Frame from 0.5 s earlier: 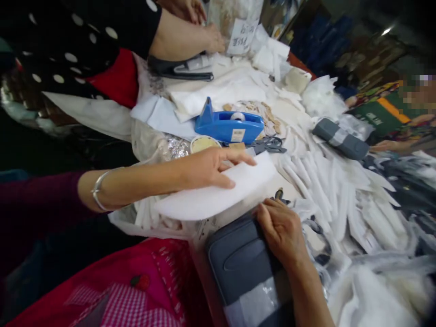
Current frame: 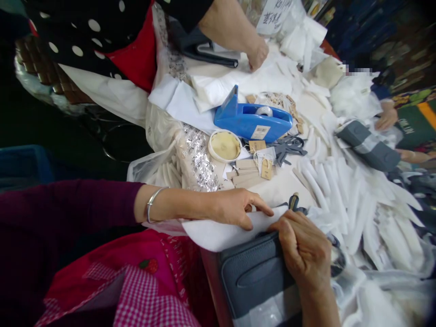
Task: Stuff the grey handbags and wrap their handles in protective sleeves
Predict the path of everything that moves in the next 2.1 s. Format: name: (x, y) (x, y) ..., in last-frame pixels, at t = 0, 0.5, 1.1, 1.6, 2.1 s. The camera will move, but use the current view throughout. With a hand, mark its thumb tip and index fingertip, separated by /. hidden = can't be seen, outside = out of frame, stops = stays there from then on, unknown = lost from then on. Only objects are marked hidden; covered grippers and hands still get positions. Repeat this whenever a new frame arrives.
white foam padding piece: (228, 231) (226, 224) (248, 229) hidden hidden
left hand: (249, 229)/(276, 218) (218, 211)/(244, 219) (247, 233)/(242, 229) (261, 241)/(248, 235) (261, 272)/(252, 247)
right hand: (281, 227)/(277, 242) (265, 216)/(270, 235) (278, 224)/(275, 235) (279, 227)/(277, 226) (273, 222)/(274, 235)

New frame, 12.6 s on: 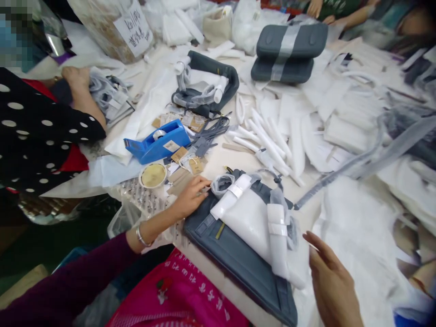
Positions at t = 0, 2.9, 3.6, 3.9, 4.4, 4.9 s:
grey handbag with gold buckle: (245, 241) (238, 250) (238, 248) (237, 253) (238, 254) (233, 263)
left hand: (212, 196)/(216, 186) (225, 200)/(231, 193) (212, 213)/(221, 210) (210, 220)/(220, 215) (204, 218)/(214, 216) (190, 227)/(200, 225)

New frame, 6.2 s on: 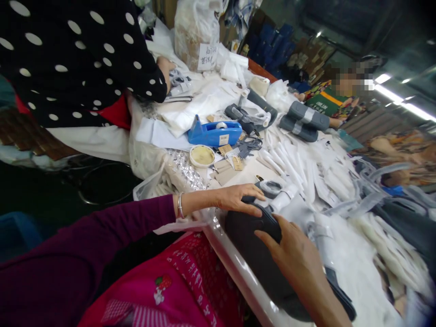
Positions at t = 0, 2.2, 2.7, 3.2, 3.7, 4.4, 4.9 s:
grey handbag with gold buckle: (283, 254) (291, 241) (291, 245) (265, 246) (258, 242) stops
left hand: (256, 210)/(263, 202) (262, 209)/(265, 214) unknown

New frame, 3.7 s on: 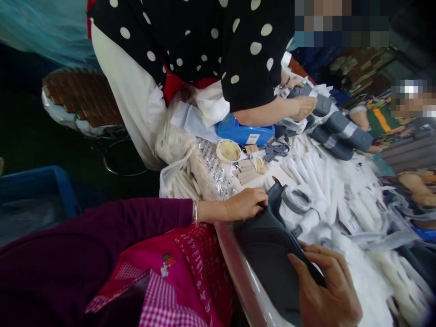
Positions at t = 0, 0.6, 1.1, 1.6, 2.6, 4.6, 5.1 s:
grey handbag with gold buckle: (279, 253) (276, 254) (275, 253) (273, 255) (282, 263) hidden (311, 281)
left hand: (259, 209)/(265, 212) (273, 213)/(268, 209) (275, 217)/(274, 211) unknown
right hand: (293, 253)/(303, 258) (290, 250)/(299, 256) (287, 250)/(297, 254) (286, 250)/(295, 254) (270, 234)/(278, 231) unknown

